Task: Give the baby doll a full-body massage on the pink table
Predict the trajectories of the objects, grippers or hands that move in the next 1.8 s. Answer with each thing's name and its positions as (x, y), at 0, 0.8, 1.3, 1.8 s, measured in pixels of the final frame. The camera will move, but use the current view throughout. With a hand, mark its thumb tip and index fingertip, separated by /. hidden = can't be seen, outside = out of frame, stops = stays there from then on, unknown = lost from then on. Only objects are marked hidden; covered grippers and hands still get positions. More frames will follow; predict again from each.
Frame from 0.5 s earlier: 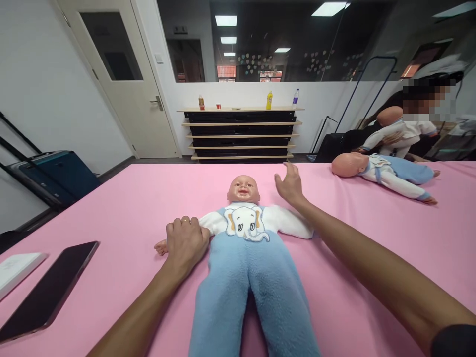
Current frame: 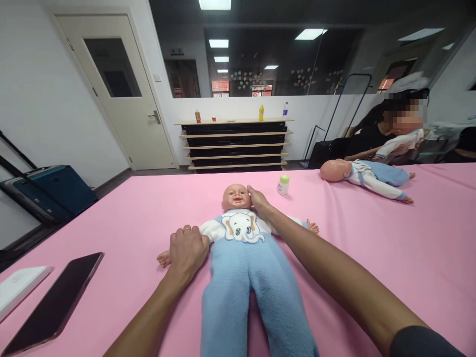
left hand: (201, 235)/(196, 239) (207, 232)/(205, 226) (215, 236)/(212, 232) (227, 348)/(241, 349)
right hand: (249, 186)/(243, 193) (258, 198)/(257, 193) (283, 238)/(282, 242) unknown

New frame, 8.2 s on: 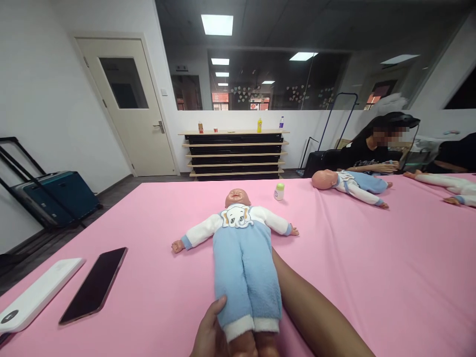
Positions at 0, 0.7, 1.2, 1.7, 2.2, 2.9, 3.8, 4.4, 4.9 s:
baby doll in blue elephant romper: (240, 239) (245, 248) (245, 250) stops
left hand: (231, 293)/(253, 299) (242, 301)/(267, 320) (246, 322)/(221, 280) (245, 337)/(235, 295) (232, 242)/(228, 225) (229, 221)/(230, 219) (215, 205)/(214, 204) (240, 190)/(243, 190) (236, 192)/(239, 191)

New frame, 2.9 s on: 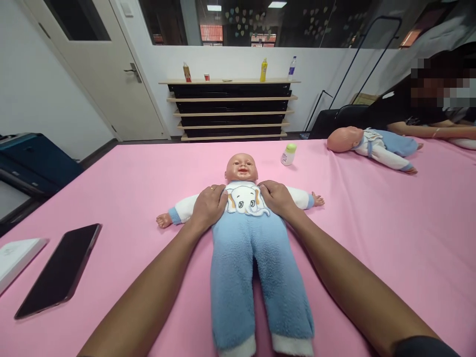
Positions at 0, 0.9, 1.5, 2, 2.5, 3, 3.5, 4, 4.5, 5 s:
left hand: (225, 193)/(227, 190) (206, 171)/(205, 171) (240, 152)/(243, 152) (235, 154)/(238, 153) (235, 155)/(239, 153) (238, 158)/(239, 153) (234, 157)/(238, 154) (238, 160)/(238, 154) (233, 155)/(237, 154) (237, 160)/(238, 154)
right hand: (262, 187)/(259, 193) (270, 169)/(265, 171) (245, 154)/(243, 150) (249, 153)/(243, 153) (248, 155)/(243, 153) (243, 158)/(242, 153) (246, 156)/(242, 154) (244, 159)/(242, 153) (246, 155)/(242, 153) (243, 160)/(242, 153)

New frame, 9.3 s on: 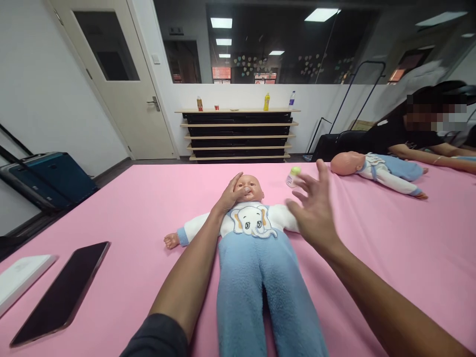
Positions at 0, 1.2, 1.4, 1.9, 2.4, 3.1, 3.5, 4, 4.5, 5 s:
right hand: (285, 196)/(308, 169) (252, 201)/(259, 174) (257, 196)/(258, 175) (254, 200)/(260, 175) (261, 189)/(259, 175) (257, 196)/(260, 175) (259, 191)/(260, 175) (256, 195)/(260, 175) (254, 199)/(260, 175) (261, 189)/(260, 175)

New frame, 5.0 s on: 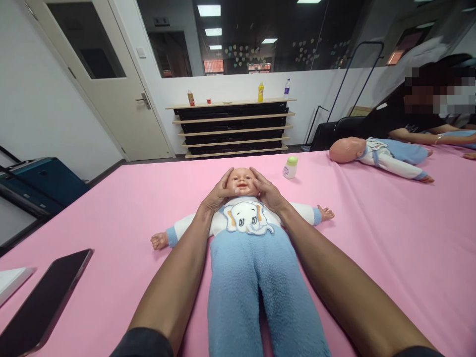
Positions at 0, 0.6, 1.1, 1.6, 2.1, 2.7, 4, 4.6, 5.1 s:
right hand: (253, 182)/(252, 167) (254, 180)/(252, 168) (248, 190)/(252, 168) (246, 192)/(253, 167) (245, 193)/(253, 167) (245, 193)/(253, 167) (245, 194)/(252, 168) (245, 192)/(252, 167) (246, 190)/(251, 168)

